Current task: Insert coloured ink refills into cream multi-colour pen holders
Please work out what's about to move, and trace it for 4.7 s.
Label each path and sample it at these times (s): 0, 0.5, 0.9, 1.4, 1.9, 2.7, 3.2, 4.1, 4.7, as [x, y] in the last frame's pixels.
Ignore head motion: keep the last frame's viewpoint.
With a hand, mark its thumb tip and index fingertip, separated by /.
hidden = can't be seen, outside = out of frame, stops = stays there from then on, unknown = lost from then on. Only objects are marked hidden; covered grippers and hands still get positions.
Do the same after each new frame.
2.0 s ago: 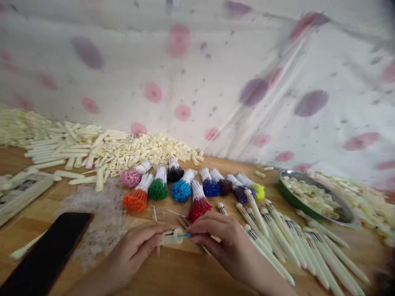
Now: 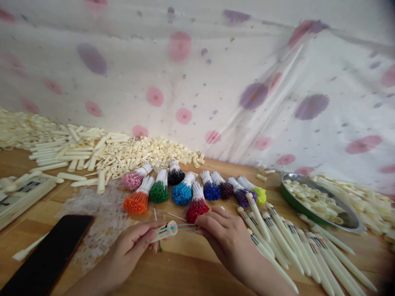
cream multi-colour pen holder: [162, 233] [163, 237] [165, 237] [157, 220] [161, 221] [184, 221] [171, 223] [178, 238] [179, 245]
teal tweezers: [192, 228] [192, 232] [190, 236] [190, 240] [200, 262] stops
red ink refill: hidden hidden hidden hidden hidden [204, 214] [218, 218] [211, 241] [210, 245]
left hand: [156, 229]/[165, 230] [158, 232]/[169, 232] [161, 234]/[173, 230] [155, 222]/[160, 212] [159, 226]/[163, 215] [192, 210]/[192, 212] [173, 226]/[176, 215] [177, 240]/[182, 239] [177, 246]/[183, 243]
right hand: [198, 226]/[196, 230] [200, 229]/[197, 242] [202, 238]/[195, 247] [198, 242]/[199, 241] [207, 201]/[208, 209] [210, 226]/[208, 233] [238, 221]/[252, 240] [229, 237]/[245, 248] [227, 240]/[241, 249]

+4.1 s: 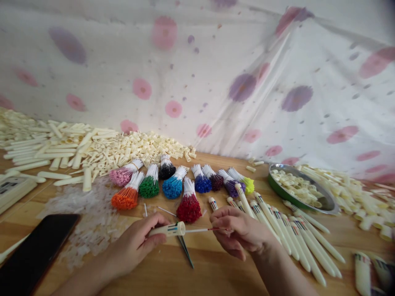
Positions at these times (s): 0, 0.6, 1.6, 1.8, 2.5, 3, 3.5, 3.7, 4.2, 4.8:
cream multi-colour pen holder: [167, 231] [168, 237] [170, 239] [169, 238] [167, 239] [167, 241] [170, 242] [172, 238] [172, 234] [170, 230]
red ink refill: [198, 231] [197, 235] [192, 240] hidden hidden hidden hidden hidden hidden hidden
left hand: [165, 232]/[170, 231] [165, 239]/[172, 235] [169, 241]/[174, 235] [169, 239]/[173, 235] [165, 242]/[173, 234] [165, 244]/[174, 236] [169, 244]/[177, 237] [171, 241]/[178, 229] [169, 240]/[174, 228] [168, 233]/[173, 225]
right hand: [215, 226]/[229, 235] [213, 229]/[226, 236] [197, 233]/[210, 248] [187, 230]/[193, 248] [196, 240]/[187, 243] [187, 247]/[179, 251] [194, 243]/[185, 257] [192, 241]/[184, 249] [189, 237]/[187, 245] [194, 242]/[184, 232]

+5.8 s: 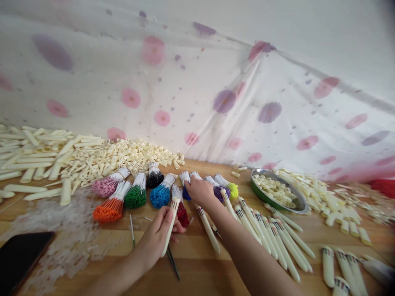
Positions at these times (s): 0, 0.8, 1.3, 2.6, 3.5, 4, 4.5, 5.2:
cream multi-colour pen holder: [171, 222] [161, 221] [163, 243] [167, 250] [162, 240] [163, 240] [163, 241] [163, 237]
dark blue ink refill: hidden [200, 216] [195, 239] [192, 249] [182, 237] hidden hidden hidden
left hand: [178, 209]/[178, 221] [165, 224]/[168, 217] [160, 247]/[165, 239] [163, 255]/[167, 250] [161, 245]/[165, 240] [163, 245]/[166, 240] [159, 248]/[163, 244] [158, 242]/[163, 237]
right hand: [186, 186]/[190, 181] [217, 220]/[226, 229] [210, 235]/[219, 240] [194, 245]/[204, 253] [195, 238]/[188, 237] [183, 238]/[173, 238] [182, 246]/[172, 242] [182, 245]/[175, 237]

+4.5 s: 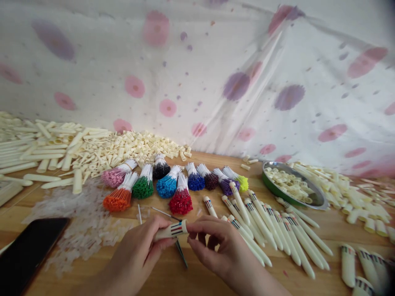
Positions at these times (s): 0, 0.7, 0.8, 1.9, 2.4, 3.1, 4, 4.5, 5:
cream multi-colour pen holder: [170, 231] [169, 228] [170, 228] [168, 242] [170, 241] [172, 230] [155, 223] stops
teal tweezers: [180, 251] [180, 251] [180, 251] [180, 251] [180, 251] [180, 251] [196, 213] [189, 237] [186, 237]
left hand: [166, 238]/[170, 234] [165, 232]/[169, 227] [165, 231]/[169, 227] [165, 243]/[175, 237] [165, 243]/[174, 233] [164, 231]/[174, 224] [156, 225]/[159, 220] [155, 222]/[159, 217] [158, 224]/[162, 219]
right hand: [189, 238]/[178, 233] [189, 237]/[182, 228] [190, 230]/[183, 225] [196, 246]/[184, 256] [198, 241]/[187, 258] [190, 240]/[183, 241] [203, 217]/[197, 214] [193, 238]/[187, 241] [192, 234]/[194, 247]

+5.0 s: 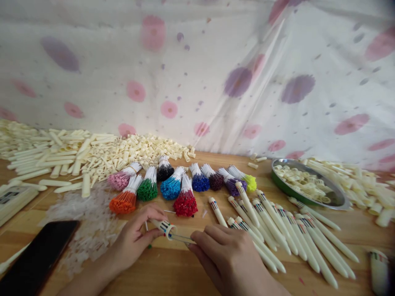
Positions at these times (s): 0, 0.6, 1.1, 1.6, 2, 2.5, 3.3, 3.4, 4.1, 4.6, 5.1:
cream multi-colour pen holder: [162, 226] [166, 233] [165, 235] [166, 237] [162, 227] [161, 226] [162, 224] [162, 224] [162, 225] [165, 231] [169, 237]
teal tweezers: [188, 241] [191, 243] [190, 245] [190, 246] [203, 214] [192, 225] [196, 234] stops
dark brown ink refill: hidden hidden hidden hidden hidden hidden hidden hidden [210, 221] [204, 248] [194, 244]
left hand: [162, 226]/[166, 222] [164, 234]/[172, 225] [166, 236]/[168, 229] [166, 237]/[169, 230] [161, 229]/[162, 221] [159, 227]/[161, 218] [160, 226]/[161, 217] [161, 227]/[162, 218] [157, 226]/[165, 217] [157, 229]/[170, 222] [162, 235]/[177, 228]
right hand: [195, 238]/[197, 250] [199, 245]/[200, 257] [199, 249]/[195, 245] [198, 250]/[194, 251] [211, 216]/[206, 212] [201, 222]/[202, 225] [211, 179]/[213, 174] [210, 179]/[211, 174] [229, 240]/[245, 250] [236, 257]/[246, 263] [216, 251]/[224, 256]

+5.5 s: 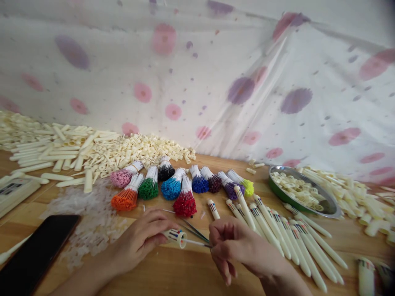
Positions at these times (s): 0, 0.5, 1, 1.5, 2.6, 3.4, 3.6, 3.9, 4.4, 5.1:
cream multi-colour pen holder: [171, 235] [172, 235] [172, 239] [173, 247] [171, 232] [168, 225] [165, 223] [165, 222] [169, 227] [169, 231]
teal tweezers: [196, 233] [196, 233] [196, 233] [196, 233] [196, 233] [196, 233] [189, 226] [206, 212] [195, 221] [196, 223]
dark brown ink refill: [195, 243] [196, 246] [196, 249] [197, 260] [187, 238] hidden hidden hidden hidden hidden
left hand: [164, 234]/[179, 227] [164, 235]/[179, 228] [163, 237]/[178, 229] [166, 243]/[182, 235] [164, 230]/[180, 222] [160, 224]/[175, 215] [157, 223]/[172, 212] [158, 221]/[171, 212] [162, 227]/[177, 213] [162, 230]/[179, 220]
right hand: [214, 254]/[222, 254] [216, 262]/[219, 259] [219, 265]/[221, 261] [218, 276]/[226, 278] [187, 250]/[197, 241] [193, 238]/[192, 223] [192, 228]/[191, 226] [206, 217]/[201, 214] [203, 229]/[193, 224] [207, 236]/[192, 226]

